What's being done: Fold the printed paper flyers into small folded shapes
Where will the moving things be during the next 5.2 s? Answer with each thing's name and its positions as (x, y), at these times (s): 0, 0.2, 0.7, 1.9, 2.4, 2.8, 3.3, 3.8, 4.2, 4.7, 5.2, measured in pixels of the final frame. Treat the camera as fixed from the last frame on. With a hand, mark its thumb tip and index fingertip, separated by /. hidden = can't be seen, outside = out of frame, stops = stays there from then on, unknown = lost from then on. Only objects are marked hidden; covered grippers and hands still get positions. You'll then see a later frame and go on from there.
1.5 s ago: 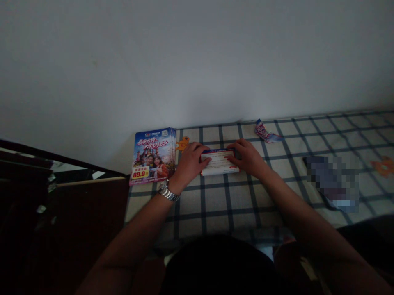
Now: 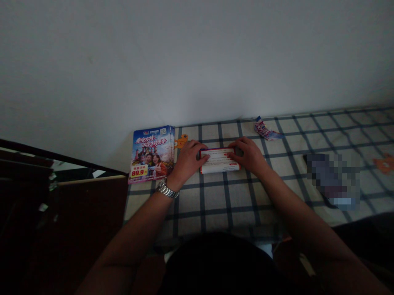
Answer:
left hand: (208, 156)/(209, 150) (208, 155)/(208, 150) (208, 156)/(207, 151) (207, 155)/(207, 151) (207, 155)/(207, 151) (207, 155)/(207, 151) (208, 155)/(213, 151) (209, 157)/(214, 156) (211, 154)/(216, 152) (218, 167)/(219, 156) (217, 165)/(219, 156)

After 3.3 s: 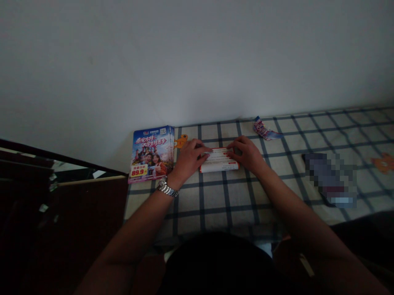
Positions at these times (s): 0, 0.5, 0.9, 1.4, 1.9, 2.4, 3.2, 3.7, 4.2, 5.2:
left hand: (208, 155)/(212, 151) (208, 156)/(213, 156) (210, 153)/(216, 152) (218, 166)/(218, 155) (216, 165)/(219, 155) (217, 163)/(219, 155) (218, 166)/(219, 156) (218, 167)/(219, 156) (218, 168)/(220, 156) (217, 171)/(218, 155)
right hand: (229, 153)/(227, 149) (228, 153)/(227, 152) (228, 153)/(226, 154) (229, 150)/(226, 153) (226, 158)/(224, 153) (223, 161)/(223, 153) (223, 165)/(222, 153) (221, 166)/(222, 153) (221, 167)/(222, 153) (221, 170)/(223, 153)

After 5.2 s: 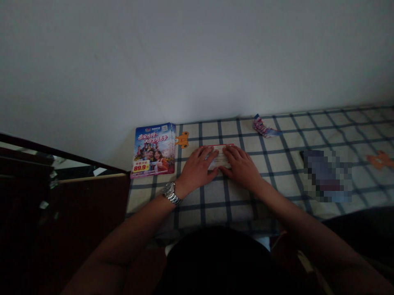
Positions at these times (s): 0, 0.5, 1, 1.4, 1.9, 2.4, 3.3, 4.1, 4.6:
right hand: (221, 167)/(223, 150) (220, 168)/(222, 150) (225, 167)/(223, 150) (227, 167)/(223, 150) (229, 168)/(225, 156) (228, 168)/(225, 158) (234, 169)/(231, 164) (236, 172)/(229, 165) (231, 177)/(226, 167)

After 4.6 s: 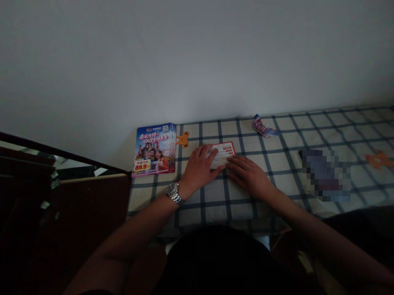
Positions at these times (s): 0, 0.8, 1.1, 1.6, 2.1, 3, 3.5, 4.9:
left hand: (223, 166)/(219, 151) (214, 164)/(213, 155) (216, 164)/(220, 156) (220, 167)/(223, 158) (225, 166)/(229, 156) stops
right hand: (231, 176)/(226, 167) (231, 162)/(226, 157) (230, 162)/(224, 159) (233, 156)/(229, 152) (232, 155)/(228, 152) (234, 159)/(233, 159) (234, 169)/(234, 169) (233, 149)/(232, 150)

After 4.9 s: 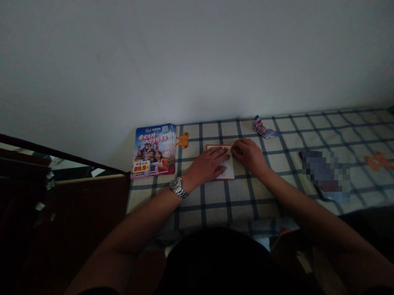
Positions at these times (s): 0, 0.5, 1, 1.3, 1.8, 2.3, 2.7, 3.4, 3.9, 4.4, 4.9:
left hand: (226, 167)/(230, 158) (226, 167)/(230, 158) (226, 167)/(231, 157) (226, 167)/(230, 157) (226, 167)/(230, 156) (227, 167)/(230, 157) (226, 167)/(230, 157) (227, 181)/(227, 165) (221, 165)/(221, 163) (219, 160)/(222, 159) (217, 157)/(220, 152)
right hand: (233, 150)/(232, 151) (233, 143)/(233, 144) (235, 155)/(233, 154) (235, 162)/(234, 162) (235, 168)/(233, 167) (234, 180)/(234, 175) (234, 181)/(232, 176) (236, 171)/(234, 170) (234, 169)/(233, 164) (233, 164)/(233, 164) (230, 160)/(230, 161)

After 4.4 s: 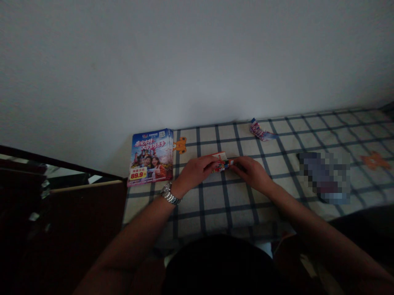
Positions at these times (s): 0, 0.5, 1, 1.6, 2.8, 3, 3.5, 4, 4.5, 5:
printed paper flyer: (220, 162) (220, 161) (219, 161) (218, 163) (217, 164) (218, 165) (218, 166) (218, 166) (218, 167) (220, 178)
left hand: (217, 164)/(220, 163) (216, 161)/(218, 156) (216, 161)/(217, 153) (215, 160)/(216, 153) (212, 159)/(215, 155) (213, 160)/(216, 156) (214, 161)/(216, 158) (214, 161)/(216, 159) (215, 162)/(216, 159) (221, 166)/(219, 168)
right hand: (232, 167)/(231, 167) (229, 164)/(229, 165) (226, 160)/(228, 157) (225, 160)/(224, 153) (225, 154)/(223, 157) (226, 154)/(223, 156) (226, 154)/(224, 156) (225, 155)/(224, 157) (226, 154)/(225, 157) (223, 162)/(222, 165)

